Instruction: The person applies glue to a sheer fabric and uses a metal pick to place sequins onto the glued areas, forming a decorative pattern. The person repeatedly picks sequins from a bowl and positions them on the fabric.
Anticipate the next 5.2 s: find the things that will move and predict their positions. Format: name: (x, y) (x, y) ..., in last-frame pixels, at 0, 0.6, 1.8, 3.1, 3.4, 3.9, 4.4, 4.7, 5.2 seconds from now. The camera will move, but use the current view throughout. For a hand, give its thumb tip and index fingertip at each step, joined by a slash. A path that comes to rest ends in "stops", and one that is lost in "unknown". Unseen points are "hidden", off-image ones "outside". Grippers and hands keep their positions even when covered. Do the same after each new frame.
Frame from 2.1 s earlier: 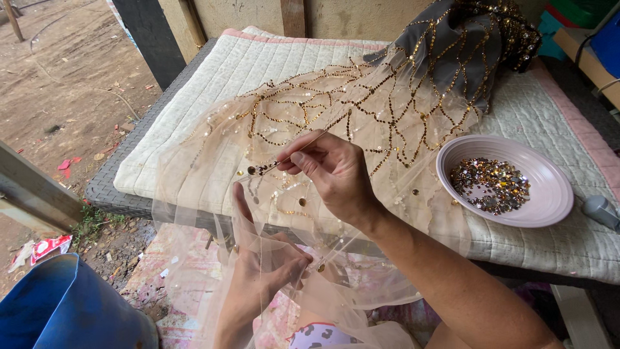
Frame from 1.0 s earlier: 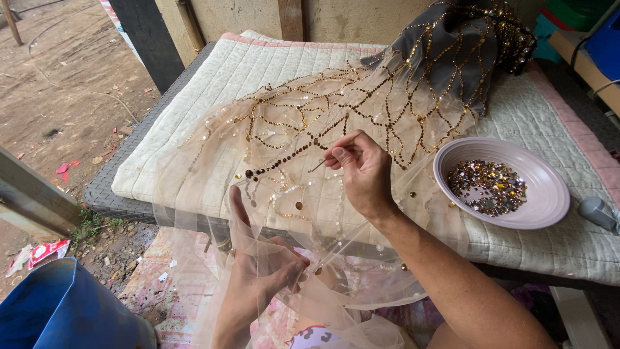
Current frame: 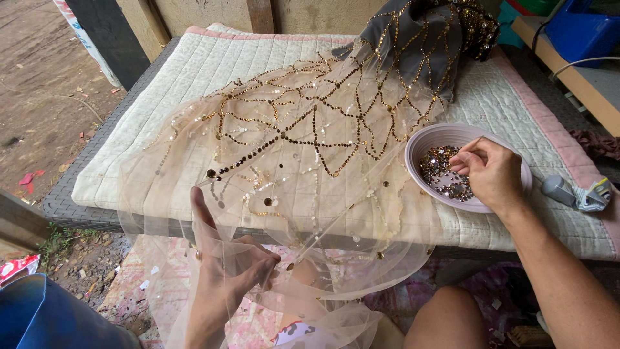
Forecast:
thin metal pick: (465, 155) (274, 166) (461, 160) (284, 153) (445, 133) (461, 149) (336, 159) (291, 162) (263, 173)
right hand: (462, 153)/(458, 157) (292, 161)/(283, 161) (460, 156)/(455, 160) (306, 133)/(301, 141) (446, 117)/(439, 124) (460, 147)/(454, 151) (359, 138)/(350, 147) (307, 149)/(300, 153) (279, 161)/(272, 164)

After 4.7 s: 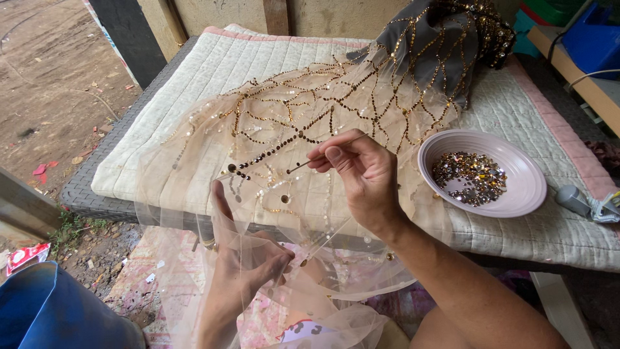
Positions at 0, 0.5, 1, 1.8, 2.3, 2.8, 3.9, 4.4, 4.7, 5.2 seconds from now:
thin metal pick: (314, 160) (285, 169) (296, 167) (478, 162) (297, 174) (303, 165) (402, 151) (291, 177) (355, 151) (478, 166)
right hand: (330, 149)/(322, 152) (302, 159)/(294, 162) (310, 156)/(302, 159) (478, 152)/(472, 156) (312, 169)/(302, 169) (316, 155)/(306, 161) (421, 137)/(407, 148) (300, 168)/(292, 169) (375, 150)/(365, 155) (477, 159)/(471, 161)

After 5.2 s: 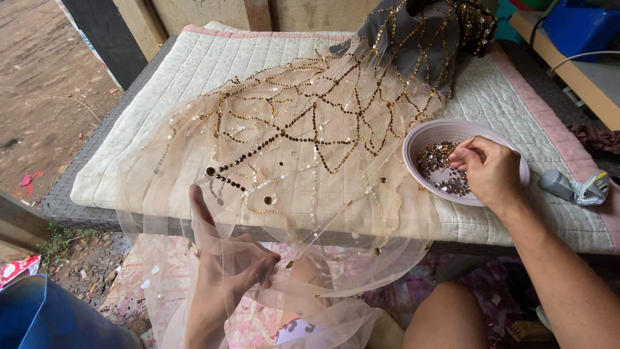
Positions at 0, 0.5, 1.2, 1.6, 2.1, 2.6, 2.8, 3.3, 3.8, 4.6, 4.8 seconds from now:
thin metal pick: (461, 154) (444, 140) (263, 182) (444, 131) (473, 169) (467, 150) (461, 140) (300, 174) (277, 177) (322, 166) (290, 172)
right hand: (460, 147)/(454, 149) (452, 122)/(445, 129) (271, 174)/(263, 176) (439, 121)/(434, 141) (460, 146)/(459, 161) (465, 142)/(461, 146) (458, 132)/(453, 135) (304, 170)/(297, 169) (283, 169)/(278, 173) (330, 158)/(323, 160) (295, 167)/(289, 170)

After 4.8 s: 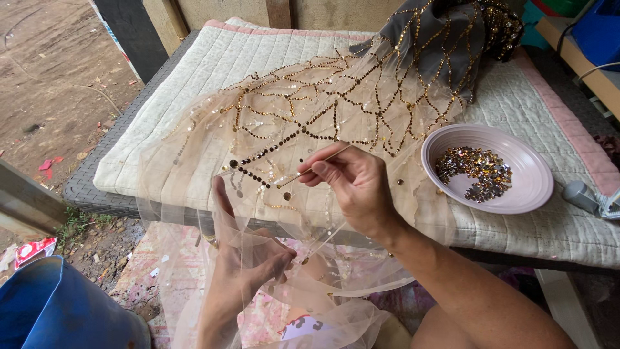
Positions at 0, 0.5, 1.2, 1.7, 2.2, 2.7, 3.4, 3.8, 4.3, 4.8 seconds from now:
thin metal pick: (310, 169) (323, 156) (494, 161) (351, 168) (299, 180) (496, 147) (428, 144) (311, 178) (444, 125) (482, 177)
right hand: (315, 164)/(309, 166) (336, 143)/(334, 154) (494, 157)/(488, 158) (360, 162)/(351, 166) (302, 171)/(294, 174) (492, 139)/(486, 144) (437, 133)/(426, 143) (322, 171)/(314, 171) (468, 112)/(456, 134) (473, 152)/(466, 164)

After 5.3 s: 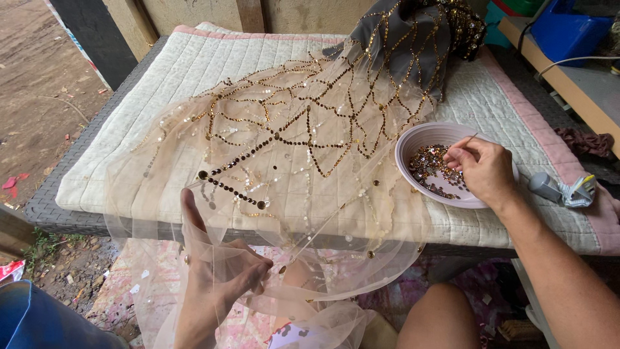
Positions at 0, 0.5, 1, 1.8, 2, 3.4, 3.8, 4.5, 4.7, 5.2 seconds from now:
thin metal pick: (459, 150) (408, 135) (302, 134) (464, 136) (462, 148) (297, 136) (426, 131) (464, 148) (382, 132) (301, 137)
right hand: (454, 148)/(448, 153) (414, 128)/(406, 133) (307, 128)/(300, 128) (460, 127)/(453, 133) (459, 146)/(453, 152) (298, 124)/(291, 129) (427, 128)/(419, 132) (464, 136)/(458, 142) (388, 126)/(382, 129) (304, 129)/(299, 132)

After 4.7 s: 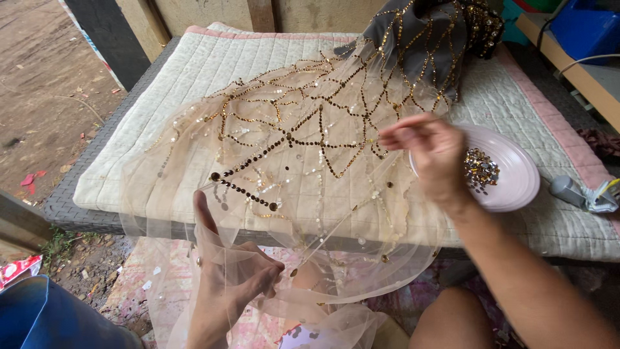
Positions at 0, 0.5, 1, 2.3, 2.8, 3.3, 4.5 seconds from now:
thin metal pick: (393, 135) (311, 139) (444, 130) (313, 146) (348, 132) (488, 158) (345, 133)
right hand: (399, 129)/(393, 132) (314, 131)/(309, 134) (447, 122)/(442, 128) (322, 138)/(317, 142) (363, 120)/(358, 125) (484, 157)/(479, 162) (351, 128)/(343, 133)

